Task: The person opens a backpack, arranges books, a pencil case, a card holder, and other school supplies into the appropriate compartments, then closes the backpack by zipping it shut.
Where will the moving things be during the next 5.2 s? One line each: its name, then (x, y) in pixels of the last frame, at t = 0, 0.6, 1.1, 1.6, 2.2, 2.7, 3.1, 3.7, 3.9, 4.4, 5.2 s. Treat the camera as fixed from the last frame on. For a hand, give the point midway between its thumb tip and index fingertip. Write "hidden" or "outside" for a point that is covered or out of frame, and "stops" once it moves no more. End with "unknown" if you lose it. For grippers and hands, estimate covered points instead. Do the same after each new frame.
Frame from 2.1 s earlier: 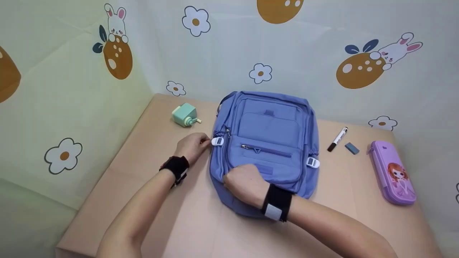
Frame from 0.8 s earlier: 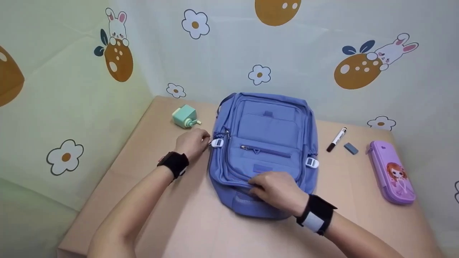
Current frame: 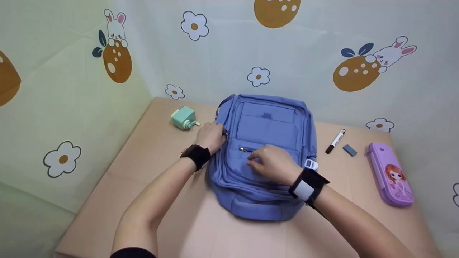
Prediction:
left hand: (220, 137) (221, 135) (221, 135) (219, 136) (217, 149) (217, 148) (217, 148) (214, 155) (213, 161) stops
right hand: (245, 164) (230, 159) (227, 161) (227, 164) (227, 164) (238, 176) (245, 178) (247, 175) (248, 175) (247, 178) (259, 188)

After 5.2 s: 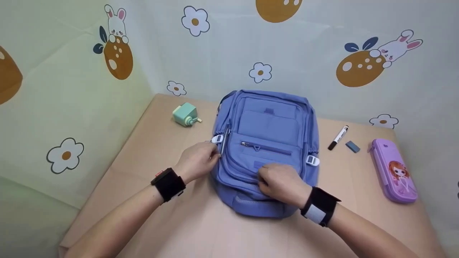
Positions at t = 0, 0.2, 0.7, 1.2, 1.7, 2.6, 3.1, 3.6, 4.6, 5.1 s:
left hand: (215, 158) (214, 160) (223, 176) (228, 177) (227, 177) (244, 181) (253, 183) (253, 182) (275, 190) (269, 184)
right hand: (260, 184) (261, 182) (262, 182) (269, 180) (285, 190) (287, 185) (288, 186) (298, 183) (297, 180) (297, 179)

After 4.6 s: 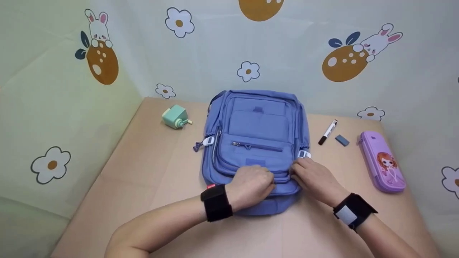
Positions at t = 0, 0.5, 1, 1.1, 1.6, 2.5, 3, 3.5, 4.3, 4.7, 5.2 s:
left hand: (267, 187) (260, 182) (236, 182) (235, 182) (235, 179) (234, 180) (233, 179) (237, 181) (263, 182) stops
right hand: (289, 176) (289, 175) (288, 175) (288, 175) (274, 181) (262, 190) (289, 184) (295, 184) (294, 177) (295, 180) (301, 171)

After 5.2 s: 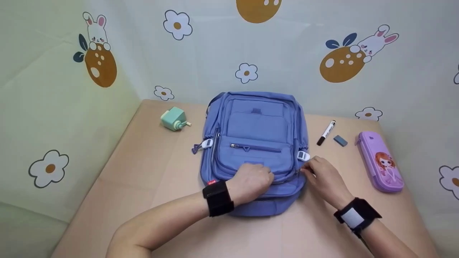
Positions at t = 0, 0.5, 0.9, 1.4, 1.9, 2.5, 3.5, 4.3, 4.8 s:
left hand: (262, 182) (261, 183) (262, 183) (262, 184) (261, 186) (262, 187) (272, 162) (210, 131) (226, 127)
right hand: (300, 172) (298, 167) (297, 169) (299, 163) (299, 141) (300, 142) (284, 145) (285, 136) (287, 130)

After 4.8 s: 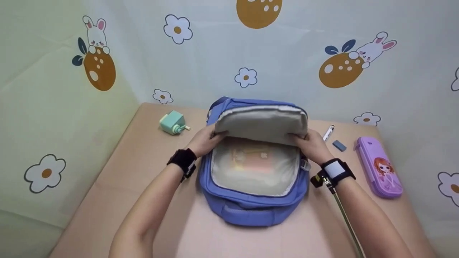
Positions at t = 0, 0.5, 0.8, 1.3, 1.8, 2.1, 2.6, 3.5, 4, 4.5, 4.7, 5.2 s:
purple cartoon pencil case: (379, 166) (379, 166) (379, 166) (379, 166) (376, 160) (376, 161) (372, 153) (319, 139) (274, 161) (269, 154) (270, 152) (272, 146)
left hand: (225, 132) (224, 129) (223, 127) (223, 127) (223, 128) (223, 128) (223, 128) (223, 126) (223, 124) stops
right hand: (286, 135) (287, 131) (297, 132) (356, 151) (372, 169) (374, 171) (369, 162) (321, 157) (278, 175) (270, 165) (270, 161) (270, 152)

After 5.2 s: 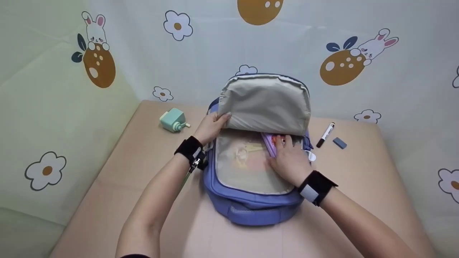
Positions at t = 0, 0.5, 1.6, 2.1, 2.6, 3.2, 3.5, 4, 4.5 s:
purple cartoon pencil case: (273, 143) (272, 151) (276, 152) stops
left hand: (226, 120) (226, 121) (226, 121) (224, 121) (226, 121) (223, 120) (203, 120) (176, 119) (171, 122)
right hand: (270, 149) (271, 159) (307, 133) (298, 126) (292, 129) (291, 125) stops

